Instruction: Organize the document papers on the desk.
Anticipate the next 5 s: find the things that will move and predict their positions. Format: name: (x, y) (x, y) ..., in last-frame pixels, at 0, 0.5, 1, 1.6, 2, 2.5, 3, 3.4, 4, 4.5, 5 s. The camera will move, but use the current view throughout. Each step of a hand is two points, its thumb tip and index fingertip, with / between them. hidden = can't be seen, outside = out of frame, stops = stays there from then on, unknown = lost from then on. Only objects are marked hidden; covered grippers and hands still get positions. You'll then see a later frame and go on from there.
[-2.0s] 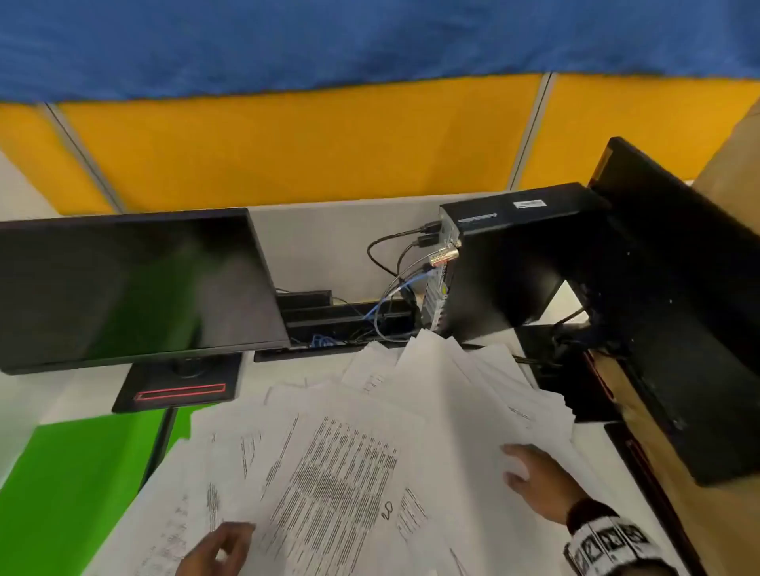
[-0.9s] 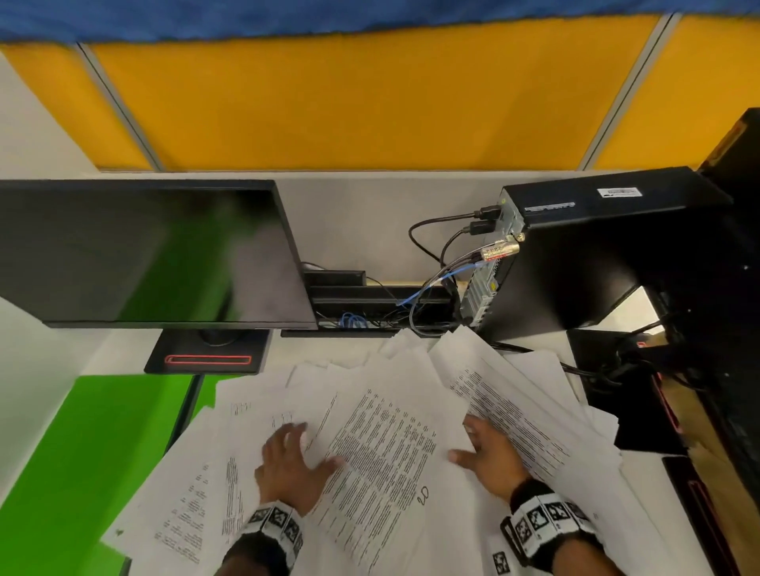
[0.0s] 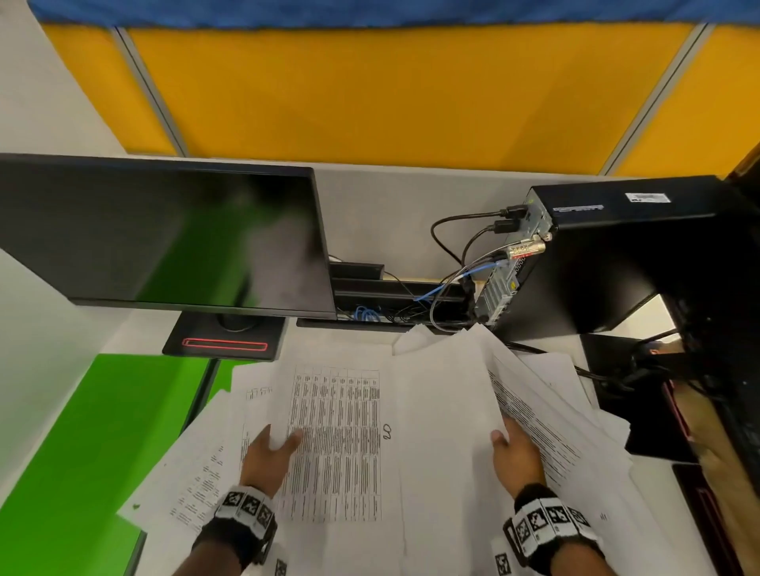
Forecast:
stack of printed papers: (338, 457) (331, 471) (360, 475) (347, 457) (347, 456) (352, 464) (392, 464) (386, 464) (391, 467) (397, 475) (392, 480)
blank white sheets: (445, 451) (473, 443) hidden hidden hidden hidden hidden hidden hidden hidden hidden
sheaf of sheets with printed tables: (540, 433) (540, 433) (540, 433) (483, 430) (470, 460) (477, 411) hidden hidden hidden hidden hidden
left hand: (305, 432)/(297, 428) (289, 469)/(280, 447) (332, 440)/(316, 419) (303, 437)/(291, 418) (301, 424)/(292, 417) (296, 430)/(293, 419) (334, 434)/(340, 420) (329, 385)/(326, 379) (337, 366)/(339, 363) (347, 377)/(331, 354) (344, 374)/(345, 371)
right hand: (496, 435)/(491, 419) (526, 431)/(526, 408) (416, 441)/(429, 399) (495, 389)/(535, 356) (484, 411)/(490, 385) (523, 369)/(518, 344) (430, 401)/(440, 385) (427, 403)/(428, 387) (407, 365)/(404, 359) (415, 367)/(418, 368) (418, 374)/(415, 367)

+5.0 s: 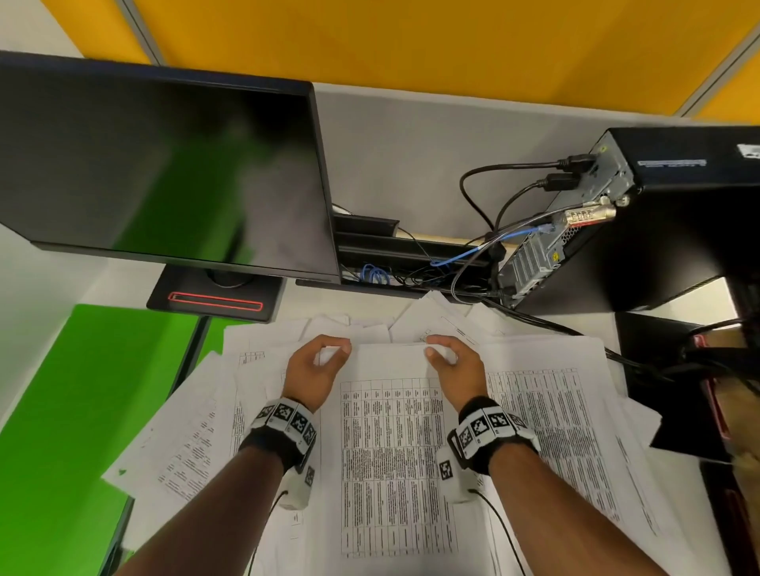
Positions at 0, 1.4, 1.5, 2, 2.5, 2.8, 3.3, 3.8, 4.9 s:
stack of printed papers: (394, 461) (385, 451) (386, 453) (386, 450) (386, 451) (387, 453) (352, 436) (334, 442) (329, 466)
sheaf of sheets with printed tables: (552, 433) (530, 444) (538, 448) (519, 450) (536, 469) (546, 480) (546, 479) (594, 468) (423, 425)
left hand: (348, 347)/(349, 343) (337, 372)/(330, 366) (339, 373)/(334, 365) (338, 384)/(329, 374) (340, 385)/(329, 376) (341, 385)/(329, 377) (303, 372)/(290, 361) (280, 384)/(268, 375) (274, 392)/(261, 389)
right hand: (430, 350)/(428, 341) (556, 390)/(586, 381) (574, 418)/(625, 408) (553, 432)/(592, 418) (570, 457)/(621, 423) (576, 470)/(621, 445) (590, 449)/(609, 429) (651, 444)/(653, 422) (444, 371)/(454, 353)

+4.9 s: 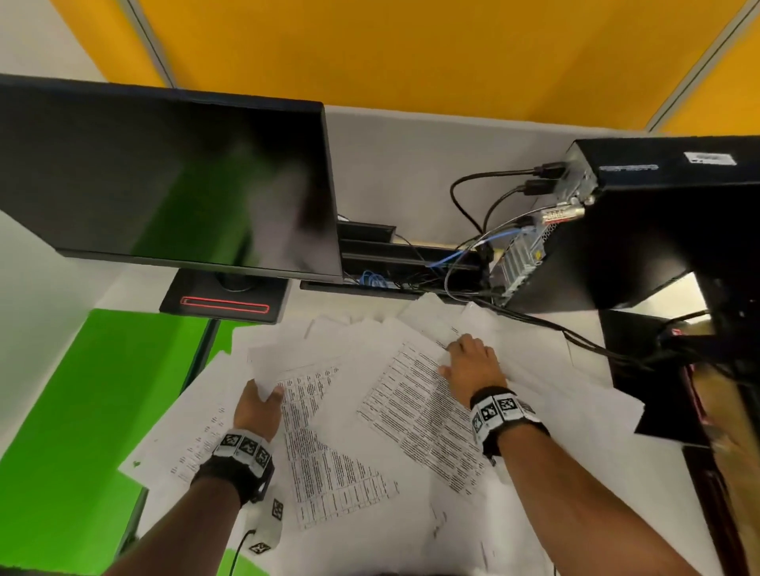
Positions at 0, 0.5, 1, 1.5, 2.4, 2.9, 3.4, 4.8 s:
stack of printed papers: (332, 457) (329, 455) (342, 442) (346, 444) (357, 448) (364, 441) (363, 442) (367, 428)
sheaf of sheets with printed tables: (422, 416) (414, 424) (467, 410) (483, 343) (403, 425) (389, 432) (390, 439) hidden
left hand: (281, 387)/(267, 385) (281, 387)/(268, 386) (286, 390)/(276, 385) (285, 388)/(269, 379) (296, 394)/(282, 375) (291, 390)/(281, 370) (284, 404)/(266, 366) (287, 351)/(297, 336)
right hand: (440, 365)/(449, 349) (421, 382)/(426, 354) (480, 362)/(473, 337) (553, 321)/(547, 289) (431, 368)/(437, 349) (407, 390)/(423, 359) (403, 383)/(417, 361) (359, 327)/(362, 300)

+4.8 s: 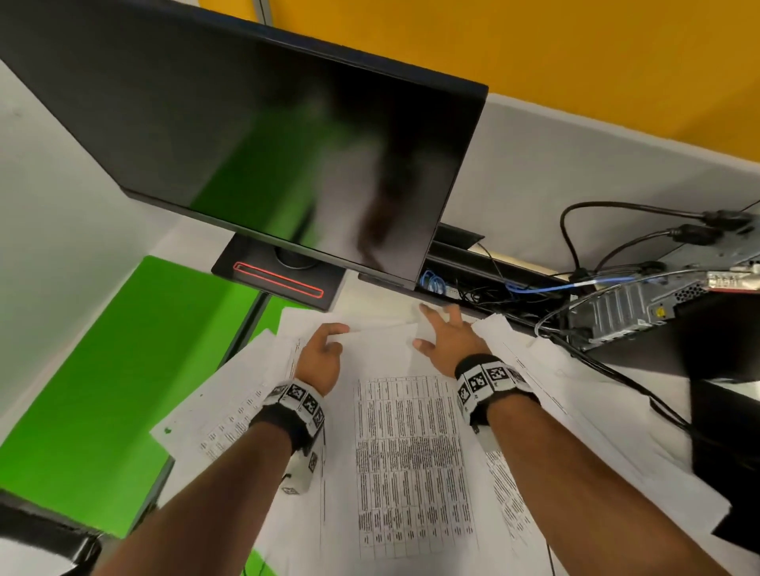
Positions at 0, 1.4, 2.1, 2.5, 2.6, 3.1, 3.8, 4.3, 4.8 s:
stack of printed papers: (406, 451) (403, 468) (404, 473) (401, 473) (376, 494) (398, 457) (400, 448) (402, 463) (401, 464)
sheaf of sheets with printed tables: (511, 463) (552, 506) (624, 545) (625, 523) (522, 521) hidden hidden hidden hidden
left hand: (336, 346)/(348, 333) (353, 402)/(345, 387) (344, 387)/(341, 384) (340, 381)/(336, 370) (340, 379)/(337, 372) (330, 351)/(325, 337) (345, 330)/(349, 326) (354, 357)/(331, 341) (351, 371)/(336, 360)
right hand: (417, 338)/(424, 307) (523, 449)/(561, 406) (602, 421)/(597, 386) (639, 395)/(668, 355) (559, 394)/(579, 360) (459, 429)/(479, 398) (436, 348)/(448, 310) (444, 361)/(455, 328) (531, 425)/(576, 386)

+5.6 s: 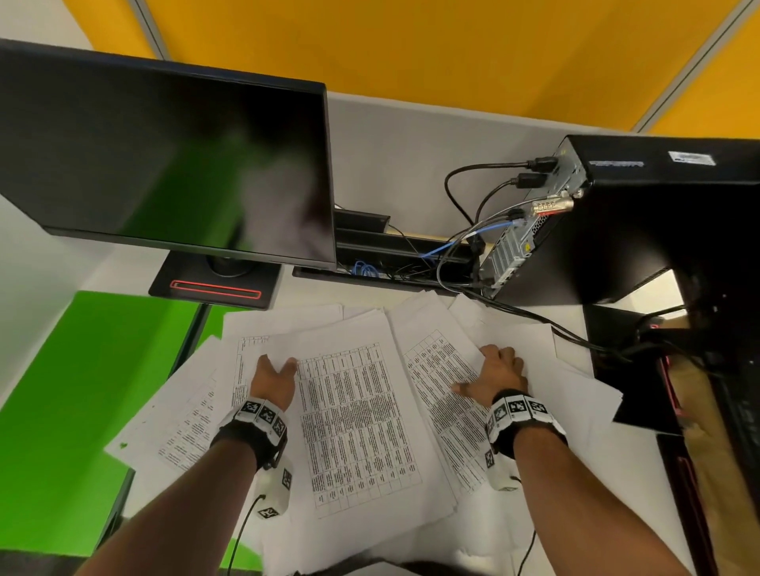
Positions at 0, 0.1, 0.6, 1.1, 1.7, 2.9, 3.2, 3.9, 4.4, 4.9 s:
stack of printed papers: (356, 425) (355, 426) (354, 430) (339, 444) (355, 422) (356, 429) (356, 430) (355, 431) (357, 433) (350, 442)
sheaf of sheets with printed tables: (451, 404) (452, 406) (466, 416) (413, 346) hidden hidden hidden hidden hidden hidden
blank white sheets: hidden hidden hidden hidden (503, 377) (503, 377) (494, 417) (481, 438) (485, 423) (433, 333)
left hand: (293, 357)/(274, 360) (292, 359)/(278, 361) (292, 359)/(282, 357) (285, 351)/(273, 353) (282, 329)/(263, 316) (295, 345)/(276, 341) (300, 358)/(288, 353) (301, 362)/(283, 363) (300, 362)/(285, 363) (288, 354)/(274, 360)
right hand: (452, 388)/(483, 352) (452, 389)/(480, 353) (490, 348)/(480, 323) (484, 308)/(483, 284) (386, 365)/(404, 336) (388, 332)/(404, 310) (524, 393)/(562, 378) (508, 424)/(557, 411) (527, 377)/(523, 355) (494, 303)/(496, 275)

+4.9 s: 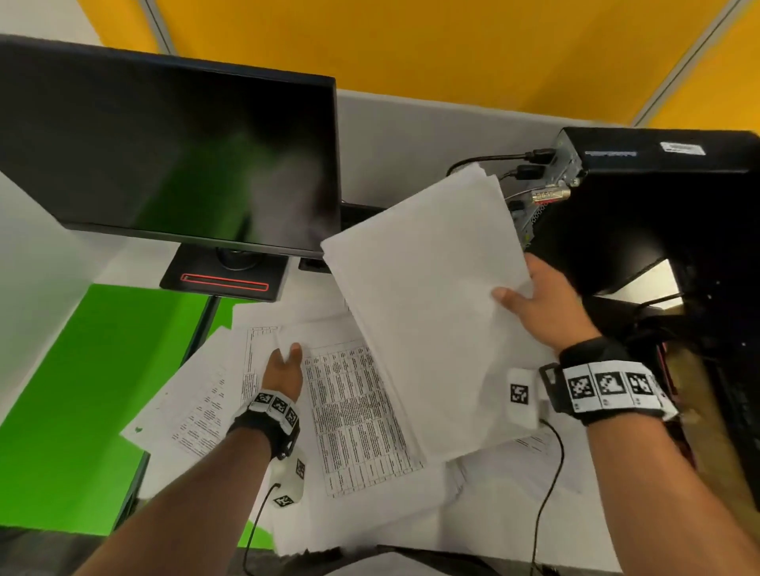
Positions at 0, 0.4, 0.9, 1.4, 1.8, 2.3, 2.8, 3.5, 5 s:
stack of printed papers: (356, 428) (368, 424) (365, 418) (369, 410) (365, 414) (366, 415) (365, 418) (365, 424) (369, 412)
blank white sheets: (437, 315) (379, 409) hidden hidden hidden hidden hidden hidden hidden
sheaf of sheets with printed tables: hidden (516, 375) (516, 375) (516, 375) (516, 375) (473, 384) (485, 426) (459, 309) hidden
left hand: (296, 342)/(282, 349) (287, 346)/(288, 350) (299, 329)/(273, 311) (300, 324)/(297, 319) (306, 325)/(293, 316) (307, 350)/(284, 341) (309, 351)/(289, 341) (293, 340)/(283, 342) (307, 329)/(295, 317)
right hand: (495, 288)/(497, 262) (418, 370)/(425, 354) (387, 344)/(403, 331) (368, 318)/(373, 292) (370, 326)/(395, 296) (471, 344)/(488, 315) (490, 374)/(497, 354) (505, 264)/(501, 246) (374, 328)/(382, 295)

